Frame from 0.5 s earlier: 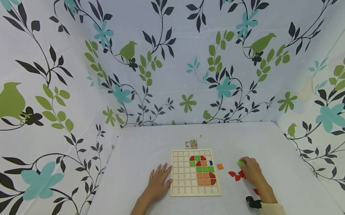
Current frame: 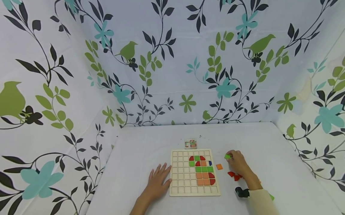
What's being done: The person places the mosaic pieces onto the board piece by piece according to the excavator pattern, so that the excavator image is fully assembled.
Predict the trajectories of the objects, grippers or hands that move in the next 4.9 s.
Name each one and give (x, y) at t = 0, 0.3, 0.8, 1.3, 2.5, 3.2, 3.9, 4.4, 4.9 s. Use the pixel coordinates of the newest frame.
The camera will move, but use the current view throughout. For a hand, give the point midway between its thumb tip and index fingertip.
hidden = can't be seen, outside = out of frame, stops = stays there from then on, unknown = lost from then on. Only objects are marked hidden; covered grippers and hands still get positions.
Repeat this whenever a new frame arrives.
green square tile: (227, 157) (221, 156) (197, 161) (192, 169) stops
red quarter-circle tile: (231, 174) (231, 174) (231, 174) (231, 174) (231, 174) (229, 171) (227, 169) (224, 173) (208, 171)
right hand: (224, 157) (218, 155) (194, 161) (189, 169) (189, 171) (215, 168) (223, 170) (220, 173) (203, 171)

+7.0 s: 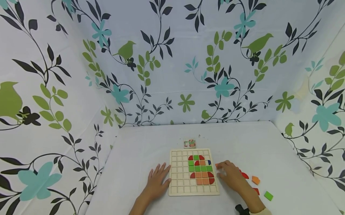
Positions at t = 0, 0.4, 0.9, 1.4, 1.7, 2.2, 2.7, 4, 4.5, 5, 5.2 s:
red quarter-circle tile: (239, 171) (239, 171) (239, 170) (236, 169) (235, 169) (229, 170) (226, 173) (192, 180) stops
right hand: (214, 170) (234, 171) (234, 171) (231, 169) (230, 168) (225, 170) (221, 174) (187, 182) (188, 181) (202, 177) (216, 172)

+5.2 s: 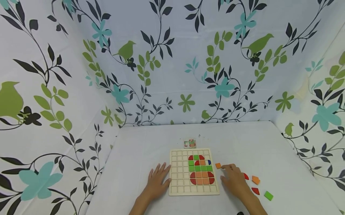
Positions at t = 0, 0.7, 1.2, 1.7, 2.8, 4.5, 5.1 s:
orange square tile: (218, 165) (217, 166) (219, 163) (217, 154) (185, 163) stops
orange square tile: (256, 179) (256, 179) (256, 179) (256, 179) (256, 179) hidden (249, 166)
orange square tile: (257, 182) (257, 182) (257, 182) (257, 182) (257, 182) hidden (250, 172)
right hand: (216, 172) (213, 165) (215, 162) (212, 154) (181, 164) unknown

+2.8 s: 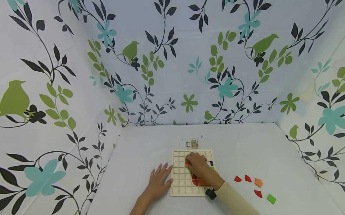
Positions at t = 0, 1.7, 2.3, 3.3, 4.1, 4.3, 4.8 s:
orange square tile: (258, 182) hidden (251, 168) (228, 157) (195, 156) (185, 160) (181, 162)
orange square tile: (259, 185) hidden (253, 174) hidden (253, 174) stops

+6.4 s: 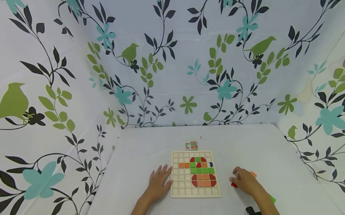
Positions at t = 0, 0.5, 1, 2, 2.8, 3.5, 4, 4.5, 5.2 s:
orange square tile: (254, 174) (254, 174) (254, 174) (254, 174) (254, 174) (254, 174) (252, 174) (245, 167) (215, 158)
red quarter-circle tile: (234, 185) (234, 184) (234, 180) (191, 156) (175, 165) stops
right hand: (228, 177) (228, 181) (230, 180) (188, 158) (173, 166) (202, 162) (248, 174) (241, 166) (211, 158)

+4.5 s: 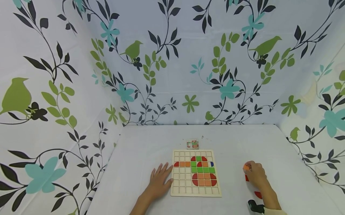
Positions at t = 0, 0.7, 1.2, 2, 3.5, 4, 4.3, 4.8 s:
orange square tile: (246, 167) (216, 157) (181, 168) (176, 170) stops
green square tile: (272, 200) (272, 200) (272, 200) (272, 200) hidden hidden (265, 183) (248, 168)
right hand: (242, 167) (212, 158) (178, 167) (173, 169) unknown

